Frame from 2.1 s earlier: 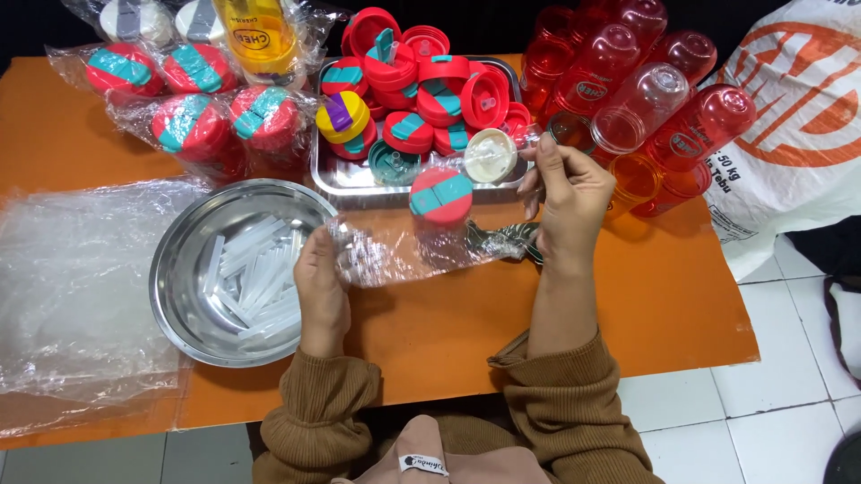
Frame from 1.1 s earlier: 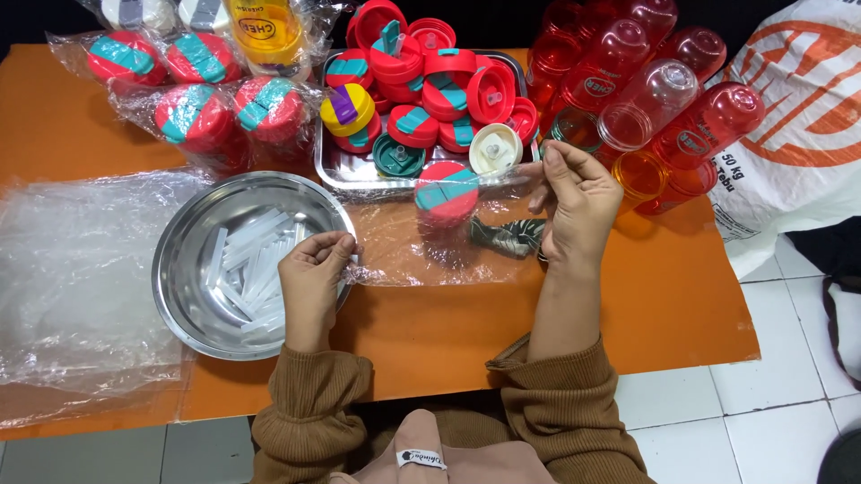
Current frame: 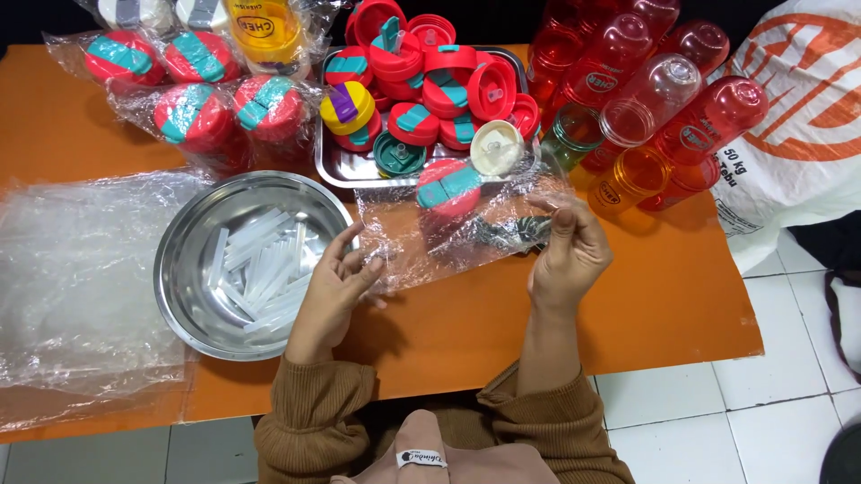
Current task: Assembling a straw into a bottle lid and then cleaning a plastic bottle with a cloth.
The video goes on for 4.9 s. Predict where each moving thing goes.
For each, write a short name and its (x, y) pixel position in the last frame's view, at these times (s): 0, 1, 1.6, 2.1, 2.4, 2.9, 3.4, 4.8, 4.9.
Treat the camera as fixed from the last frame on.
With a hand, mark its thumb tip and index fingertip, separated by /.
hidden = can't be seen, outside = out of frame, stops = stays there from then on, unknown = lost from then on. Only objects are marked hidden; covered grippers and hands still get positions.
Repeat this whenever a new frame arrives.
red bottle with red and teal lid: (448, 202) (448, 202) (448, 202) (448, 202) (448, 202) (444, 202) (456, 207) (495, 222) (490, 226)
clear plastic bag: (457, 226) (465, 213) (422, 208) (407, 213) (370, 194) (382, 195) (387, 197) (430, 233) (433, 232)
left hand: (377, 264)/(360, 230) (387, 277)/(364, 239) (407, 236)/(397, 182) (388, 219)/(399, 213) (333, 208)/(350, 194) (348, 204)/(366, 190) (354, 206)/(372, 196) (409, 226)/(422, 211) (411, 228)/(421, 209)
right hand: (563, 206)/(546, 212) (597, 210)/(573, 210) (432, 247)/(422, 231) (414, 232)/(419, 205) (486, 183)/(469, 171) (476, 215)/(454, 178) (465, 238)/(475, 189) (504, 266)/(571, 184) (488, 270)/(554, 187)

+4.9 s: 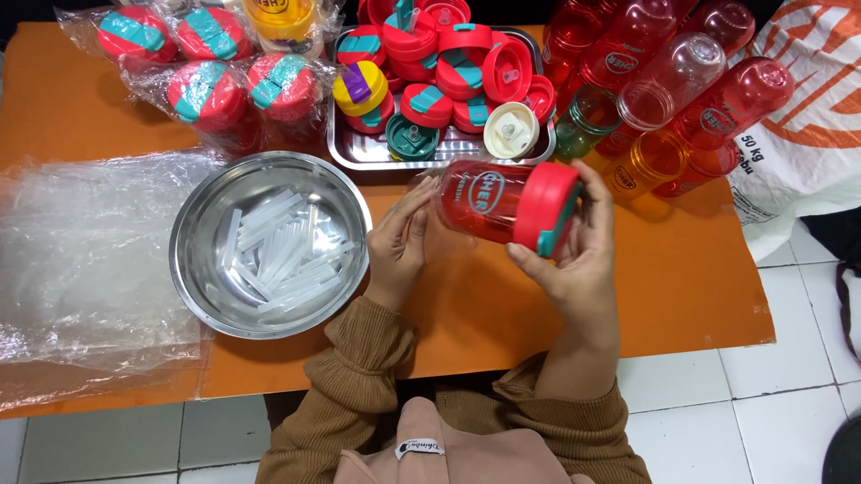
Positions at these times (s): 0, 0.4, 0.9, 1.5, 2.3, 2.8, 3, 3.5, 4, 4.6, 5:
red bottle with red and teal lid: (507, 204) (480, 215) (499, 206) (470, 224) (454, 215) (452, 215) (453, 212) (454, 211) (453, 209) (446, 210) (445, 214)
clear plastic bag: (447, 212) (437, 205) (459, 198) (422, 210) (419, 206) (422, 206) (423, 205) (424, 203) (440, 207) (445, 205) (447, 207)
left hand: (425, 208)/(435, 189) (443, 225)/(439, 187) (477, 282)/(453, 209) (448, 245)/(440, 206) (420, 211)/(419, 205) (400, 200)/(409, 201) (413, 205)/(409, 188) (412, 203)/(413, 197) (473, 233)/(439, 172) (464, 238)/(426, 169) (460, 248)/(427, 173)
right hand: (503, 250)/(572, 167) (470, 260)/(520, 175) (479, 239)/(546, 176) (443, 232)/(500, 200) (460, 184)/(461, 175) (466, 173)/(462, 175) (473, 169)/(466, 173) (460, 175)/(466, 172) (462, 170)/(461, 171) (481, 191)/(468, 185) (485, 208)/(474, 197)

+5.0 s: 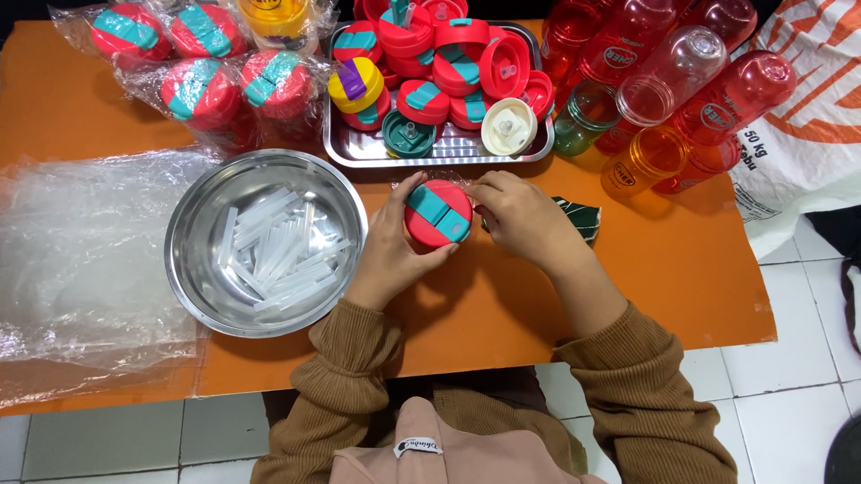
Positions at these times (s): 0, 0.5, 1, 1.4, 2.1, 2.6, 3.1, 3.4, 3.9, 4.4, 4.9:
red bottle with red and teal lid: (437, 214) (434, 213) (433, 215) (435, 215) (439, 204) (441, 203) (440, 201) (442, 201) (443, 200) (445, 197) (452, 182)
clear plastic bag: (441, 206) (441, 205) (439, 207) (439, 208) (432, 208) (435, 208) (436, 206) (437, 205) (438, 202) (440, 199) (447, 182)
left hand: (455, 248)/(420, 171) (449, 248)/(414, 169) (450, 253)/(414, 172) (452, 246)/(416, 172) (454, 234)/(378, 178) (441, 238)/(400, 191) (419, 223)/(406, 189) (425, 197)/(409, 193) (405, 200)/(412, 190) (405, 196)/(409, 194) (406, 179)/(412, 175)
right hand: (480, 207)/(469, 196) (482, 200)/(469, 197) (462, 207)/(467, 188) (465, 194)/(469, 187) (474, 196)/(477, 180) (475, 204)/(477, 191) (474, 194)/(474, 186) (468, 192)/(472, 186) (479, 187)/(473, 182) (486, 186)/(476, 189) (507, 159)/(488, 166)

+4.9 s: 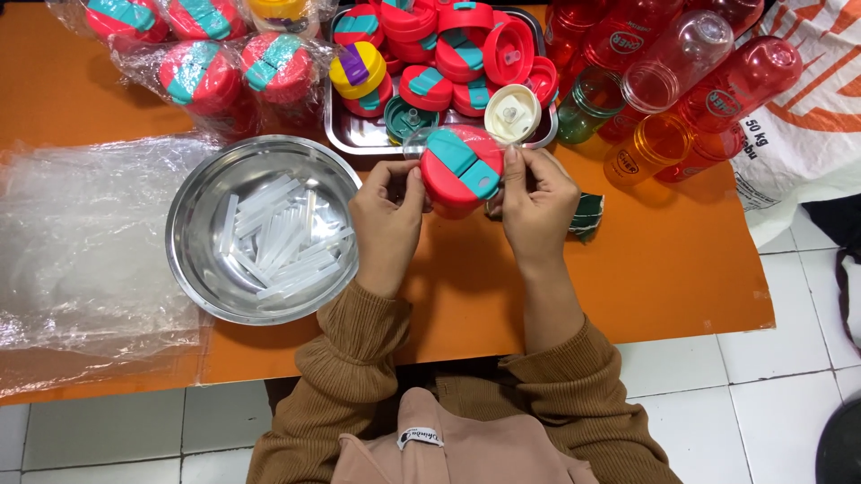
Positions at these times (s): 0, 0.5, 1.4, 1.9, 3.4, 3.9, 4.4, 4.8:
red bottle with red and teal lid: (460, 171) (467, 168) (456, 188) (456, 181) (477, 205) (469, 198) (468, 210) (465, 214)
clear plastic bag: (455, 171) (463, 164) (455, 183) (458, 173) (476, 198) (471, 194) (469, 205) (470, 207)
left hand: (413, 168)/(420, 164) (416, 163)/(420, 158) (407, 181)/(411, 175) (405, 167)/(409, 160) (411, 206)/(451, 195) (406, 185)/(417, 177) (428, 198)/(425, 165) (435, 187)/(434, 185)
right hand: (516, 148)/(497, 155) (524, 144)/(508, 150) (500, 162)/(487, 179) (522, 147)/(502, 173) (475, 200)/(492, 174) (500, 164)/(496, 170) (520, 208)/(489, 167) (534, 185)/(504, 177)

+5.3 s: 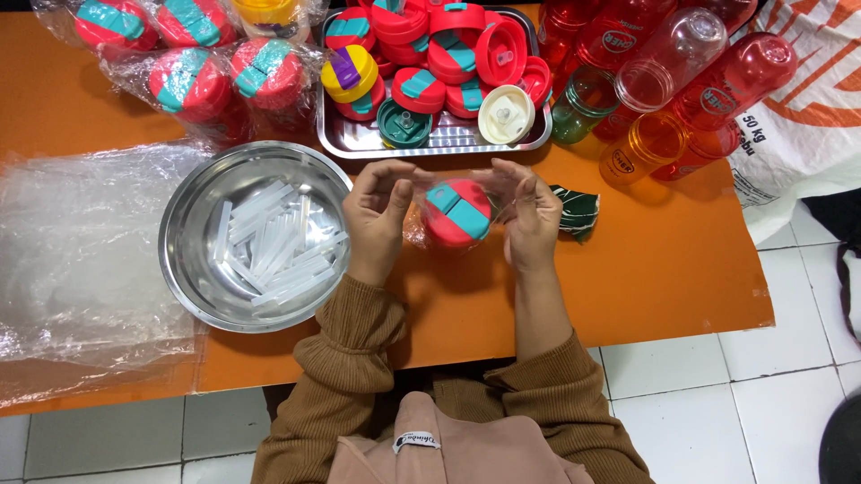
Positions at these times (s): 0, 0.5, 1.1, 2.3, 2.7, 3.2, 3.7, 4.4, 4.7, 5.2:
red bottle with red and teal lid: (456, 215) (456, 215) (439, 217) (440, 224) (438, 224) (440, 222) (441, 223) (437, 224) (437, 225) (444, 225)
clear plastic bag: (456, 206) (452, 204) (443, 206) (442, 219) (441, 220) (441, 212) (443, 216) (441, 213) (440, 219) (445, 220)
left hand: (409, 178)/(413, 171) (408, 174)/(427, 168) (424, 225)/(418, 175) (420, 201)/(414, 223) (423, 196)/(405, 222) (412, 182)/(404, 225) (408, 196)/(398, 222) (390, 192)/(399, 189) (402, 196)/(414, 206) (421, 199)/(414, 204)
right hand: (533, 177)/(495, 160) (523, 183)/(485, 175) (484, 229)/(474, 174) (472, 204)/(470, 218) (466, 198)/(470, 221) (470, 181)/(476, 218) (475, 193)/(478, 217) (505, 223)/(465, 192) (458, 222)/(470, 221) (468, 225)/(480, 226)

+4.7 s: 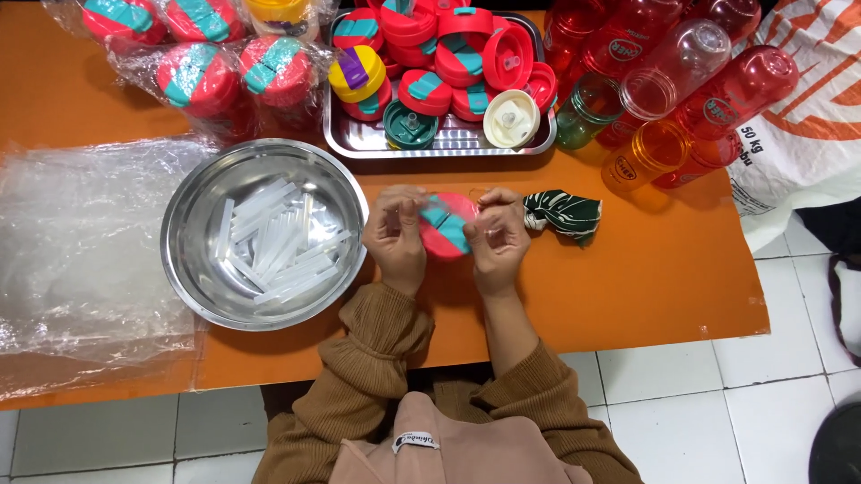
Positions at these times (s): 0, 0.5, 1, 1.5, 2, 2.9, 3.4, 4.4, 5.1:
red bottle with red and teal lid: (448, 226) (453, 226) (449, 227) (451, 228) (450, 228) (453, 230) (478, 235) (401, 174) (266, 64)
clear plastic bag: (448, 221) (453, 221) (451, 215) (451, 222) (450, 224) (453, 227) (478, 233) (400, 170) (268, 60)
left hand: (412, 196)/(423, 207) (430, 200)/(422, 205) (411, 183)/(407, 208) (409, 186)/(403, 211) (411, 204)/(403, 221) (467, 243)/(436, 205) (475, 276)/(463, 201) (359, 216)/(348, 166) (252, 154)/(194, 73)
right hand: (466, 224)/(477, 224) (476, 227)/(486, 228) (471, 196)/(483, 228) (481, 203)/(494, 229) (476, 205)/(476, 210) (479, 195)/(486, 179) (497, 193)/(501, 171) (420, 255)/(409, 213) (291, 153)/(298, 99)

